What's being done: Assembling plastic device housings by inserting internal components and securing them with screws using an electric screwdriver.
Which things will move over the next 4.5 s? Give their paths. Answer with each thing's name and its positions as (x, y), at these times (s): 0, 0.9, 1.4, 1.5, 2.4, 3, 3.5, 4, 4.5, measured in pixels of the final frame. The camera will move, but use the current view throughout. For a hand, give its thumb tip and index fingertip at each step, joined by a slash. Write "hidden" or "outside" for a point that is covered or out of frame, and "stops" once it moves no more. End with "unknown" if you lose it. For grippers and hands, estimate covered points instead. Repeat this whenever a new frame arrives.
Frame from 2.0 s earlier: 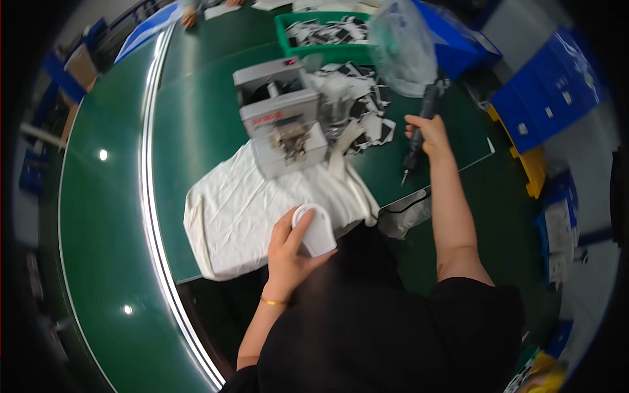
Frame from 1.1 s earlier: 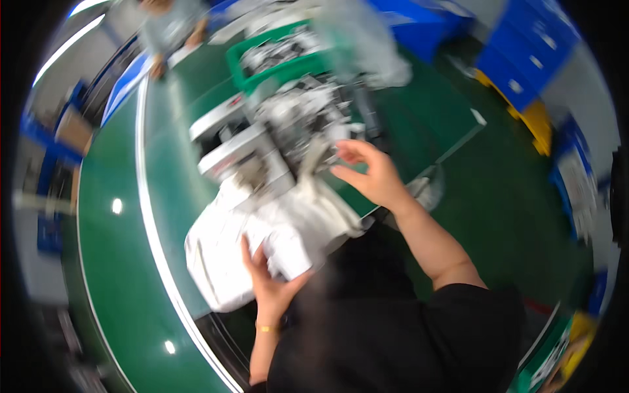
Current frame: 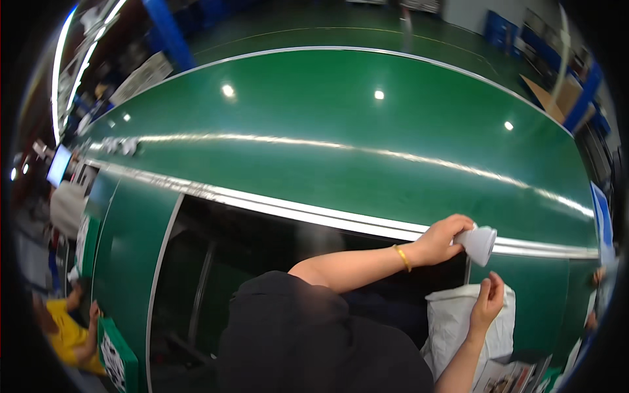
white plastic device housing: (477, 243) (498, 185) (504, 188) stops
left hand: (460, 245)/(472, 228) (488, 200)/(482, 171) (524, 273)/(539, 251) (522, 283)/(536, 266) (528, 304)/(525, 307) (526, 304)/(525, 305) (524, 303)/(524, 304) (522, 301)/(522, 301) (520, 301)/(521, 297)
right hand: (486, 280)/(489, 273) (480, 280)/(478, 278) (492, 286)/(486, 285) (494, 285)/(490, 283) (493, 280)/(480, 287) (486, 270)/(475, 280) (474, 298)/(461, 310) (466, 366)/(452, 371) (474, 360)/(458, 368)

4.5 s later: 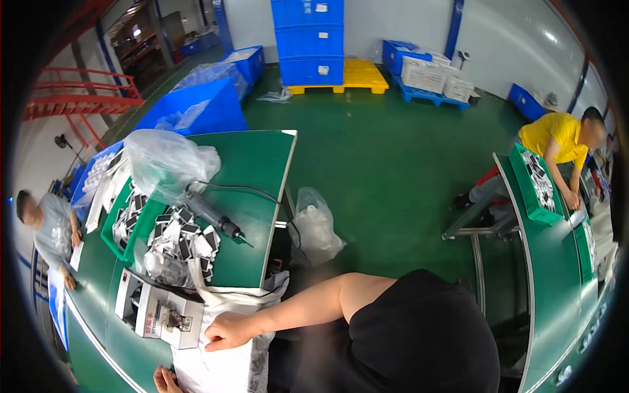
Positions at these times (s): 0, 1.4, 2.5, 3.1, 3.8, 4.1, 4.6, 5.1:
left hand: (165, 370)/(162, 367) (156, 317)/(155, 314) (279, 380)/(271, 381) (285, 373)/(278, 371) (259, 353)/(241, 360) (215, 370)/(205, 350) (218, 361)/(214, 344) (225, 360)/(218, 346)
right hand: (209, 348)/(223, 339) (204, 349)/(209, 342) (221, 342)/(231, 335) (215, 325)/(227, 322) (215, 327)/(229, 325) (218, 334)/(231, 328) (221, 339)/(232, 332) (223, 344)/(234, 336)

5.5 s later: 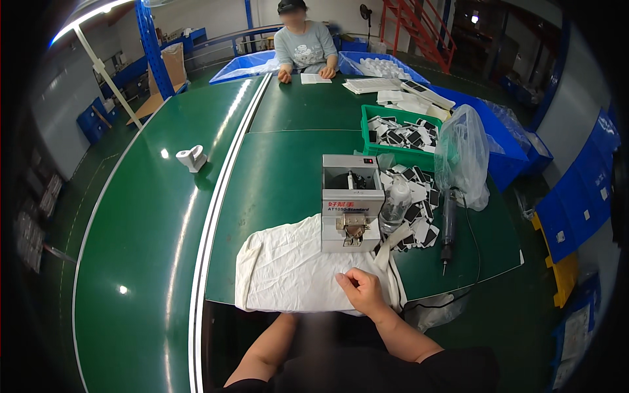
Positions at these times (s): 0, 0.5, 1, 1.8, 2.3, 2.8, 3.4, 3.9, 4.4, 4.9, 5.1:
white plastic device housing: hidden hidden hidden hidden hidden hidden hidden hidden hidden (292, 270) (328, 271)
left hand: (298, 269)/(310, 257) (299, 267)/(313, 256) (301, 273)/(313, 260) (327, 296)/(316, 276) (313, 314)/(299, 298) (181, 370)/(179, 365) unknown
right hand: (337, 277)/(346, 284) (337, 277)/(347, 284) (340, 276)/(349, 284) (351, 262)/(358, 274) (351, 251)/(358, 260) (336, 257)/(347, 259) (330, 230)/(340, 234) (251, 241)/(267, 243) (275, 266)/(285, 272) (298, 305)/(310, 271) (324, 305)/(344, 268)

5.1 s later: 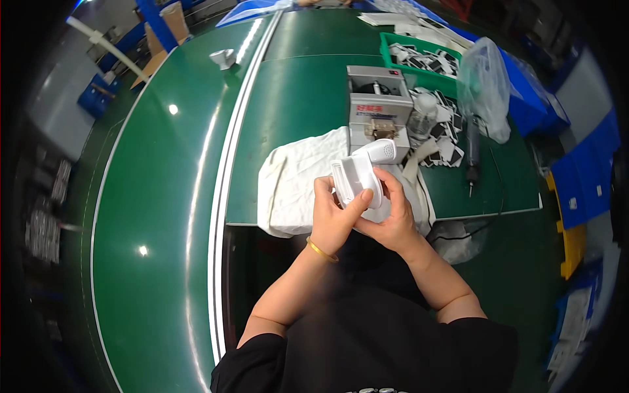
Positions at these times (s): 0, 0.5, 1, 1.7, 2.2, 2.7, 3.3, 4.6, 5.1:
white plastic device housing: (359, 177) (389, 224) (397, 232) (378, 215) (377, 219) (378, 220) (378, 232) (377, 221) (382, 222)
dark electric screwdriver: (473, 151) (473, 151) (473, 151) (473, 151) (473, 151) (473, 151) (473, 151) (487, 149) (422, 85)
small white battery cover: hidden hidden hidden (446, 153) (382, 214) (380, 220) (380, 239) (379, 224) (382, 224)
left hand: (367, 193)/(345, 182) (381, 245)/(380, 207) (394, 262)/(399, 204) (384, 244)/(362, 184) (385, 243)/(361, 184) (385, 245)/(362, 184) (374, 235)/(356, 193) (384, 242)/(380, 207) (388, 243)/(383, 209)
right hand: (354, 216)/(377, 171) (410, 211)/(390, 198) (402, 196)/(393, 189) (449, 159)/(448, 149) (389, 207)/(385, 193) (387, 209)/(381, 195) (384, 228)/(381, 202) (481, 149)/(473, 147) (411, 88)/(415, 62)

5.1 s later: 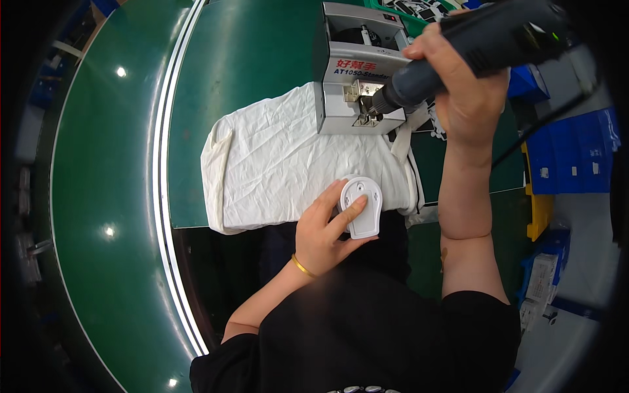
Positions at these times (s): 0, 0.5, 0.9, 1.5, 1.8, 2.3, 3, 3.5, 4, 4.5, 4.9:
white plastic device housing: (361, 206) (360, 206) (359, 209) (358, 207) (358, 208) (359, 209) (361, 216) (371, 215) (375, 217) (268, 191) (113, 146)
dark electric screwdriver: (462, 54) (434, 41) (469, 177) (457, 180) (454, 180) (450, 173) (472, 142) (461, 125) (473, 131) stops
left hand: (369, 235)/(365, 199) (368, 233)/(364, 197) (368, 234)/(364, 198) (368, 232)/(365, 197) (369, 232)/(366, 197) (368, 234)/(366, 198) (364, 234)/(359, 198) (357, 230)/(348, 189) (336, 211)/(302, 156) (262, 188)/(246, 157) (135, 143)/(125, 148)
right hand: (439, 51)/(449, 14) (399, 28)/(395, 14) (426, 156)/(450, 86) (408, 171)/(435, 113) (403, 171)/(426, 113) (386, 174)/(403, 127) (463, 123)/(469, 123) (453, 111)/(459, 106) (367, 230)/(368, 184) (347, 195)/(344, 157) (348, 167)/(348, 154)

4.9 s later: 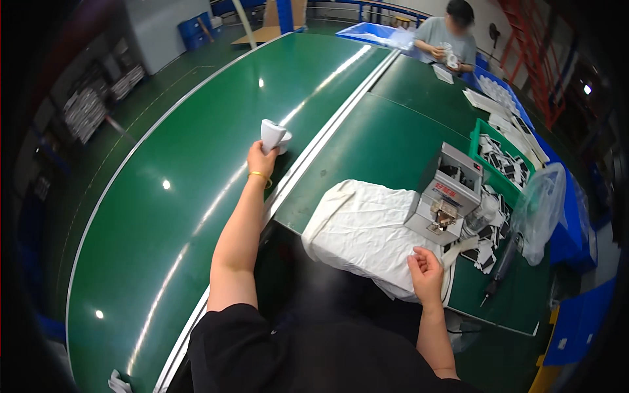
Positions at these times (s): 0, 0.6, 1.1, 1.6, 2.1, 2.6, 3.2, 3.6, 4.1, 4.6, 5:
white plastic device housing: (274, 137) (260, 142) (268, 136) (279, 124) stops
dark electric screwdriver: (504, 264) (504, 264) (504, 264) (500, 264) (513, 276) (510, 277) (512, 278) (514, 263) hidden hidden hidden
left hand: (277, 148)/(266, 145) (277, 155)/(268, 150) (301, 146)/(280, 123) (390, 168)/(383, 143) (391, 169)/(385, 152) (389, 167)/(384, 152) (392, 170)/(386, 155) (392, 175)/(387, 159) (386, 184)/(390, 165) (386, 188)/(392, 170) (389, 188)/(393, 170)
right hand: (409, 258)/(413, 250) (407, 256)/(410, 251) (404, 258)/(407, 253) (493, 264)/(510, 255) (506, 277)/(522, 268) (504, 274)/(520, 267) (508, 274)/(525, 269) (514, 221)/(523, 214) (479, 159)/(493, 140) (472, 161)/(477, 141) (478, 167)/(478, 152)

